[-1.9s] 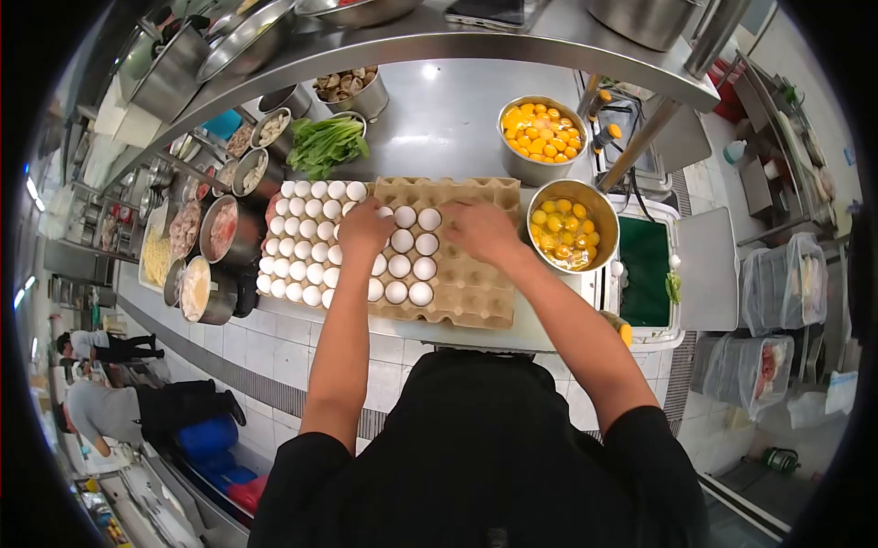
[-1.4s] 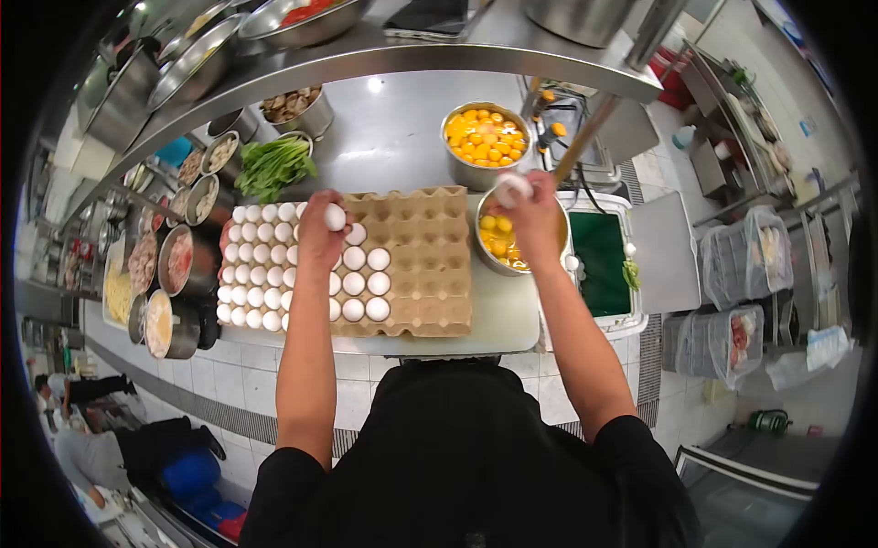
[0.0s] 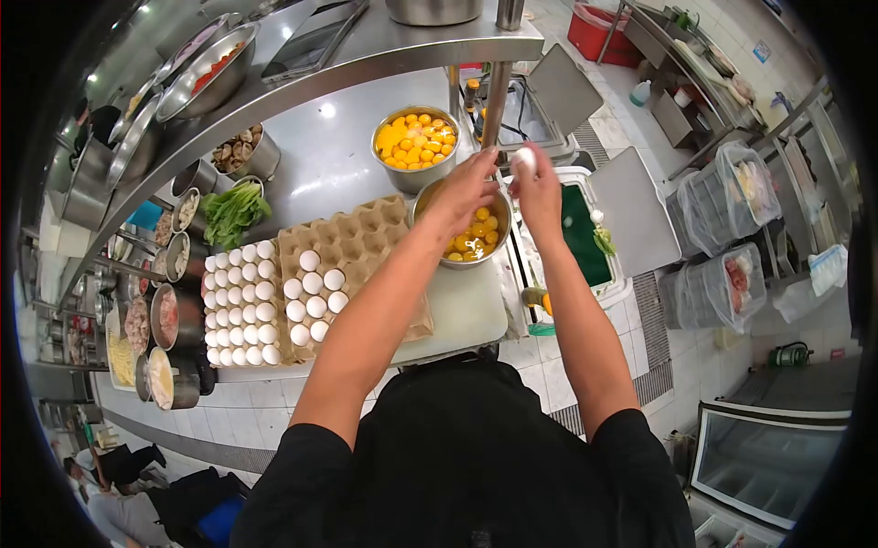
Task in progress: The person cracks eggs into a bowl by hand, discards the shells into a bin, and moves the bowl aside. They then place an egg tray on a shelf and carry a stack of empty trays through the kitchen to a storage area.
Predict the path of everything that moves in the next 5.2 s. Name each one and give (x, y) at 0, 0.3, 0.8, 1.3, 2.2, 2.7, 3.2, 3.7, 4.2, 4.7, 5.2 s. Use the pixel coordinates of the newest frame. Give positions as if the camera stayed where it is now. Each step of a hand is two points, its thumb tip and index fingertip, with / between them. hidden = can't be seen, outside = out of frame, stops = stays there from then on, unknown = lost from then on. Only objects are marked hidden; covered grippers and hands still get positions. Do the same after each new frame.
white egg: (523, 160) (510, 149) (461, 192) hidden hidden hidden hidden hidden hidden hidden hidden
white egg: (343, 325) (343, 325) (343, 325) (343, 325) (490, 185) (521, 136) (521, 139) (514, 161) (451, 196) (565, 178) hidden
white egg: (309, 260) (309, 260) (309, 260) (309, 260) (326, 279) (377, 310) (382, 296) (419, 209) (425, 201) (479, 192) (367, 223)
left hand: (493, 148)/(499, 155) (475, 166)/(474, 151) (446, 198)/(454, 182) (371, 198)/(368, 179) (314, 260)/(323, 256) (373, 287)/(384, 282) (379, 270)/(388, 262) (437, 203)/(431, 180) (442, 204)/(448, 179) (485, 159)/(488, 153) (359, 186)/(376, 188)
right hand: (523, 157)/(528, 140) (505, 136)/(503, 132) (460, 194)/(460, 187) (551, 163)/(572, 149) (466, 203)/(476, 185) (505, 144)/(510, 123) (507, 151)/(513, 128) (519, 152)/(509, 144) (454, 188)/(445, 183) (546, 165)/(565, 146) (556, 220)/(558, 204)

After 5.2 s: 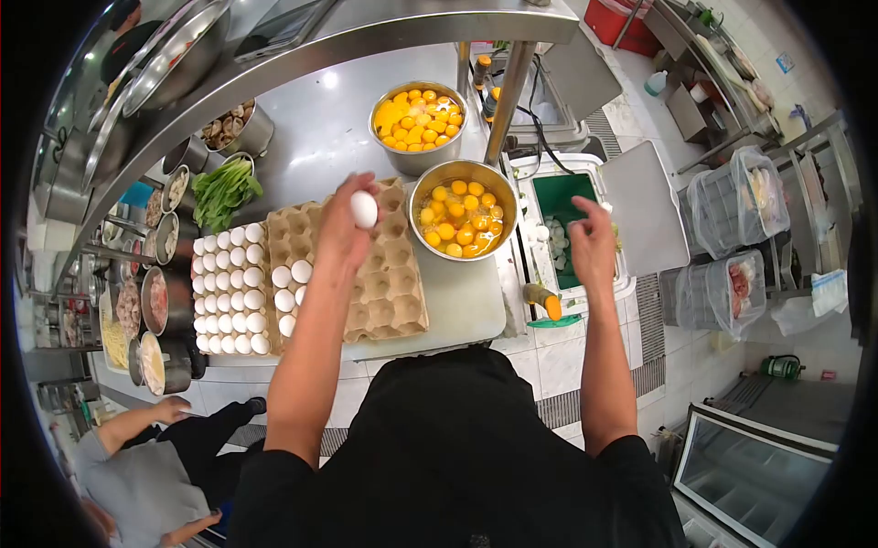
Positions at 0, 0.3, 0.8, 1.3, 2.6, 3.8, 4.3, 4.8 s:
white egg: (364, 210) (487, 209) (525, 132) (456, 196) hidden hidden hidden hidden
white egg: (323, 268) (323, 268) (323, 268) (323, 268) (458, 178) (486, 188) hidden hidden
white egg: (281, 277) (281, 277) (281, 277) (281, 277) (262, 275) (458, 196) (523, 164) (494, 167)
left hand: (356, 169)/(374, 170) (454, 181)/(466, 173) (480, 147)/(478, 131) (437, 202)/(453, 174) (256, 255)/(259, 252) (476, 199)/(490, 166) (482, 146)/(488, 144) (486, 181)/(492, 149)
right hand: (569, 216)/(572, 199) (488, 211)/(493, 187) (521, 124)/(524, 114) (454, 205)/(453, 183) (465, 173)/(469, 161) (475, 186)/(478, 171) (516, 161)/(529, 143) (508, 145)/(497, 143)

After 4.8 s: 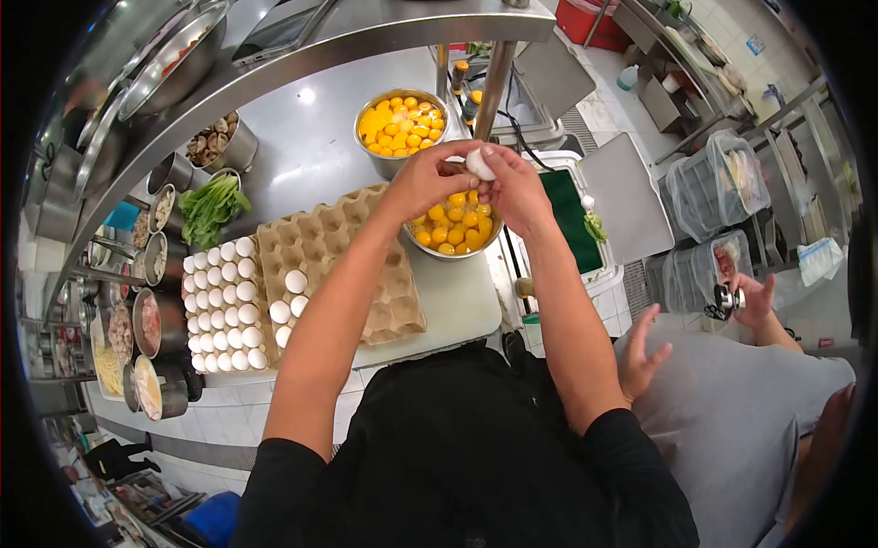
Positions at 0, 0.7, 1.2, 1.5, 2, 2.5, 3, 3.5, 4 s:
white egg: (480, 163) (544, 164) hidden hidden hidden hidden hidden hidden hidden
white egg: (321, 299) (321, 299) (318, 304) (453, 185) (479, 159) (443, 190) (549, 189) hidden hidden
white egg: (295, 281) (295, 281) (291, 280) (283, 263) (451, 159) (415, 201) (410, 202) (540, 148) (475, 167)
left hand: (474, 176)/(477, 146) (311, 180)/(305, 152) (299, 276)/(284, 268) (284, 243)/(286, 236) (472, 171)/(477, 143) (429, 199)/(441, 171) (438, 187)/(437, 175) (453, 162)/(452, 152) (468, 174)/(477, 144)
right hand: (493, 141)/(482, 140) (533, 155)/(543, 144) (328, 308)/(320, 291) (444, 187)/(457, 170) (489, 144)/(479, 139) (439, 190)/(438, 174) (551, 173)/(563, 163) (525, 140)/(532, 131) (488, 154)/(476, 147)

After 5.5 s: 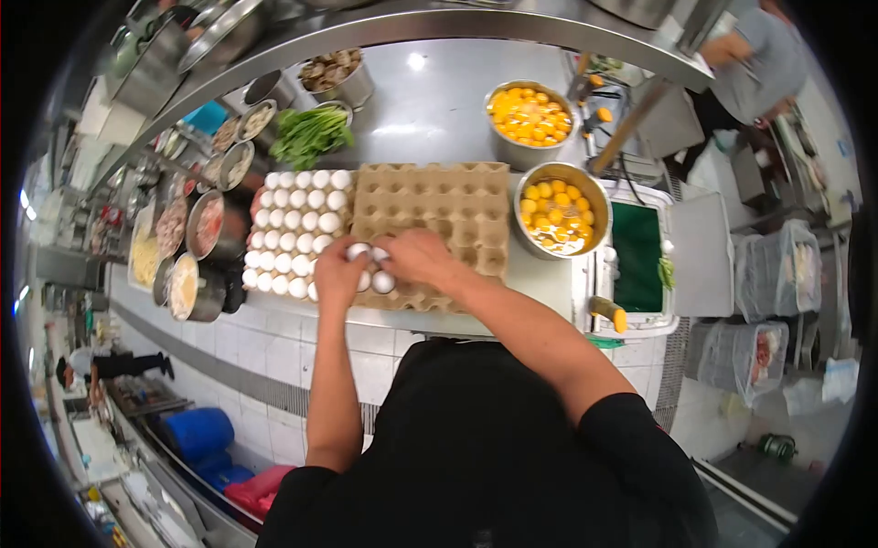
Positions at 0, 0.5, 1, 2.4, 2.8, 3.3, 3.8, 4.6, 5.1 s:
white egg: (380, 253) (655, 175) (595, 188) hidden hidden hidden hidden hidden hidden
white egg: (357, 252) (482, 191) (572, 177) (614, 169) (585, 200) (642, 244) hidden hidden hidden
white egg: (383, 281) (383, 281) (383, 281) (383, 281) (383, 281) (383, 281) (378, 278) (660, 163) (596, 177)
white egg: (361, 279) (361, 279) (361, 279) (361, 279) (361, 279) (361, 279) (356, 279) (550, 186) (575, 166)
left hand: (360, 252)/(351, 237) (492, 163)/(496, 153) (589, 196)/(598, 175) (596, 181)/(599, 151) (570, 204)/(591, 185) (382, 196)/(375, 177) (358, 282)/(348, 265) (561, 158)/(563, 155) (592, 185)/(602, 163)
right hand: (391, 259)/(389, 248) (645, 155)/(647, 155) (606, 179)/(592, 173) (618, 162)/(611, 155) (584, 197)/(580, 185) (641, 222)/(654, 207) (392, 283)/(385, 266) (664, 155)/(658, 149) (604, 170)/(592, 162)

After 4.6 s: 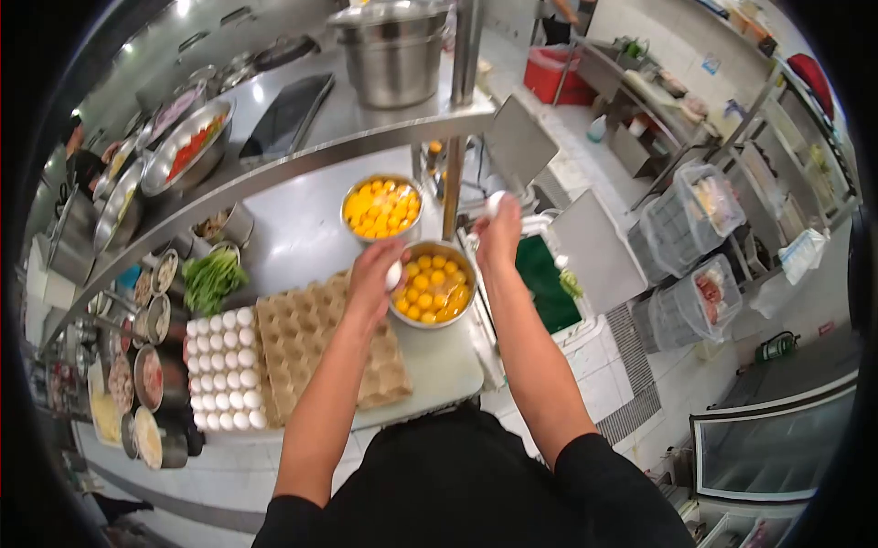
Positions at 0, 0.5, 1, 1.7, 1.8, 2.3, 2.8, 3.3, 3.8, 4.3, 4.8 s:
white egg: (497, 203) (433, 248) (524, 232) hidden hidden hidden hidden hidden hidden hidden hidden
white egg: (394, 274) (410, 248) (439, 237) (445, 235) (436, 248) (424, 261) (424, 263) (544, 240) hidden hidden hidden
white egg: (246, 316) (246, 316) (246, 316) (246, 316) (246, 316) (246, 316) (246, 316) (246, 316) (246, 316) (237, 314) (429, 253)
left hand: (397, 245)/(402, 240) (432, 256)/(438, 231) (456, 225)/(459, 216) (446, 246)/(448, 220) (440, 255)/(444, 231) (420, 269)/(429, 246) (411, 273)/(420, 251) (502, 285)/(507, 248) (176, 378)/(176, 371) (223, 323)/(226, 308) (214, 310)/(217, 297)
right hand: (498, 193)/(494, 190) (437, 239)/(429, 235) (506, 229)/(526, 207) (451, 223)/(446, 216) (442, 236)/(435, 233) (422, 259)/(418, 253) (431, 270)/(425, 246) (547, 236)/(553, 218) (300, 363)/(300, 355) (240, 318)/(239, 311) (431, 243)/(429, 238)

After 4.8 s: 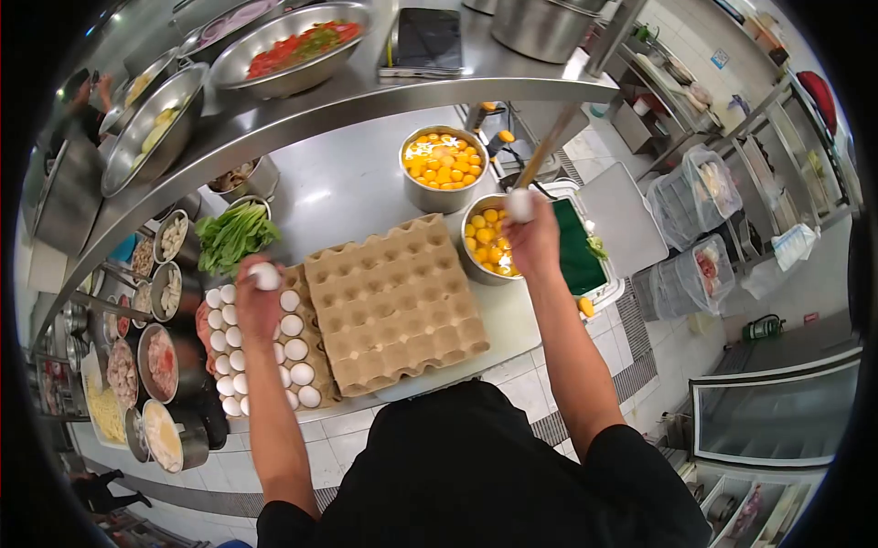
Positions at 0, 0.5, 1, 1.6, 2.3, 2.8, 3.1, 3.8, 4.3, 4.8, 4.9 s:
white egg: (520, 205) (546, 186) (533, 210) hidden hidden hidden hidden hidden hidden hidden hidden
white egg: (263, 277) (515, 198) (509, 213) (571, 167) (538, 202) hidden hidden hidden hidden hidden hidden
white egg: (289, 300) (289, 300) (289, 300) (289, 300) (289, 300) (289, 300) (286, 302) (545, 168) (518, 206) (608, 220) (600, 242)
white egg: (268, 305) (268, 305) (268, 305) (268, 305) (268, 305) (268, 305) (256, 301) (446, 197) (495, 208) (560, 202) (559, 191)
left hand: (262, 269)/(265, 254) (541, 201)/(538, 180) (534, 220)/(542, 195) (536, 172)/(527, 166) (530, 220)/(541, 187) (266, 303)/(265, 285) (251, 305)/(247, 287) (470, 194)/(469, 180) (515, 212)/(522, 195) (562, 163)/(559, 168) (550, 164)/(549, 169)
right hand: (528, 196)/(520, 191) (562, 174)/(550, 169) (535, 210)/(526, 199) (558, 151)/(554, 149) (535, 199)/(530, 191) (384, 265)/(380, 249) (287, 306)/(279, 293) (559, 160)/(557, 157) (527, 207)/(519, 199) (564, 204)/(576, 177) (562, 186)/(567, 169)

